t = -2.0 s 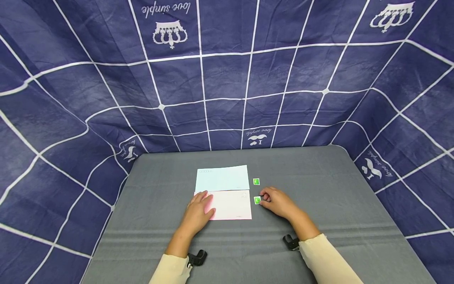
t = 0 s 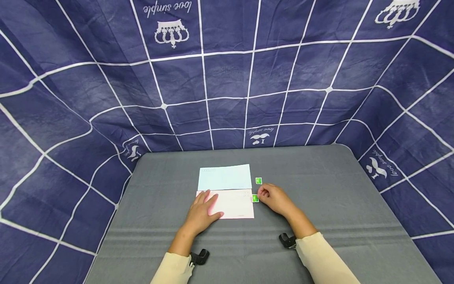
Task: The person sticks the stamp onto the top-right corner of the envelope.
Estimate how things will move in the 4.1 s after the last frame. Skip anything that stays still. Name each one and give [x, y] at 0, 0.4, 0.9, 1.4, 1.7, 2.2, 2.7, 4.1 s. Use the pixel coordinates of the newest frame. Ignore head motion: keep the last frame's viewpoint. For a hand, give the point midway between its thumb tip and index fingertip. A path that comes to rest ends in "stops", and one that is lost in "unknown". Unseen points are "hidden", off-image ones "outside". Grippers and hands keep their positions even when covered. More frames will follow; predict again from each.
green postage stamp: [255, 198] [252, 198] [248, 197] [246, 195] [245, 195] [242, 194] stops
right hand: [257, 199] [253, 198] [249, 197] [247, 196] [246, 195] [244, 194] stops

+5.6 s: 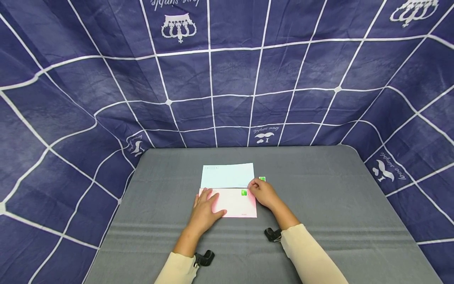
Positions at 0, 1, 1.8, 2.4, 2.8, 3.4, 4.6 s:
left hand: [219, 205] [213, 193] [215, 185] stops
right hand: [248, 189] [253, 186] [261, 180] [265, 181] stops

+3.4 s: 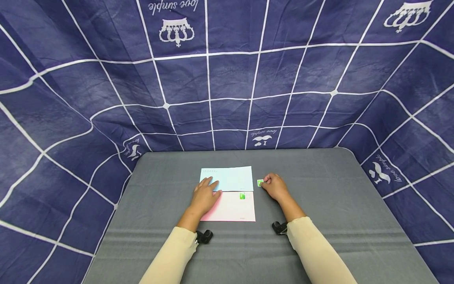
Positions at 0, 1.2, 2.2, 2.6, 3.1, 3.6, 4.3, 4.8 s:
green postage stamp: [260, 183] [262, 181] [256, 175] [255, 173] [249, 172] [247, 172] [244, 171] [243, 171]
right hand: [262, 185] [264, 183] [258, 178] [255, 176] [250, 174] [248, 174] [245, 173] [244, 173]

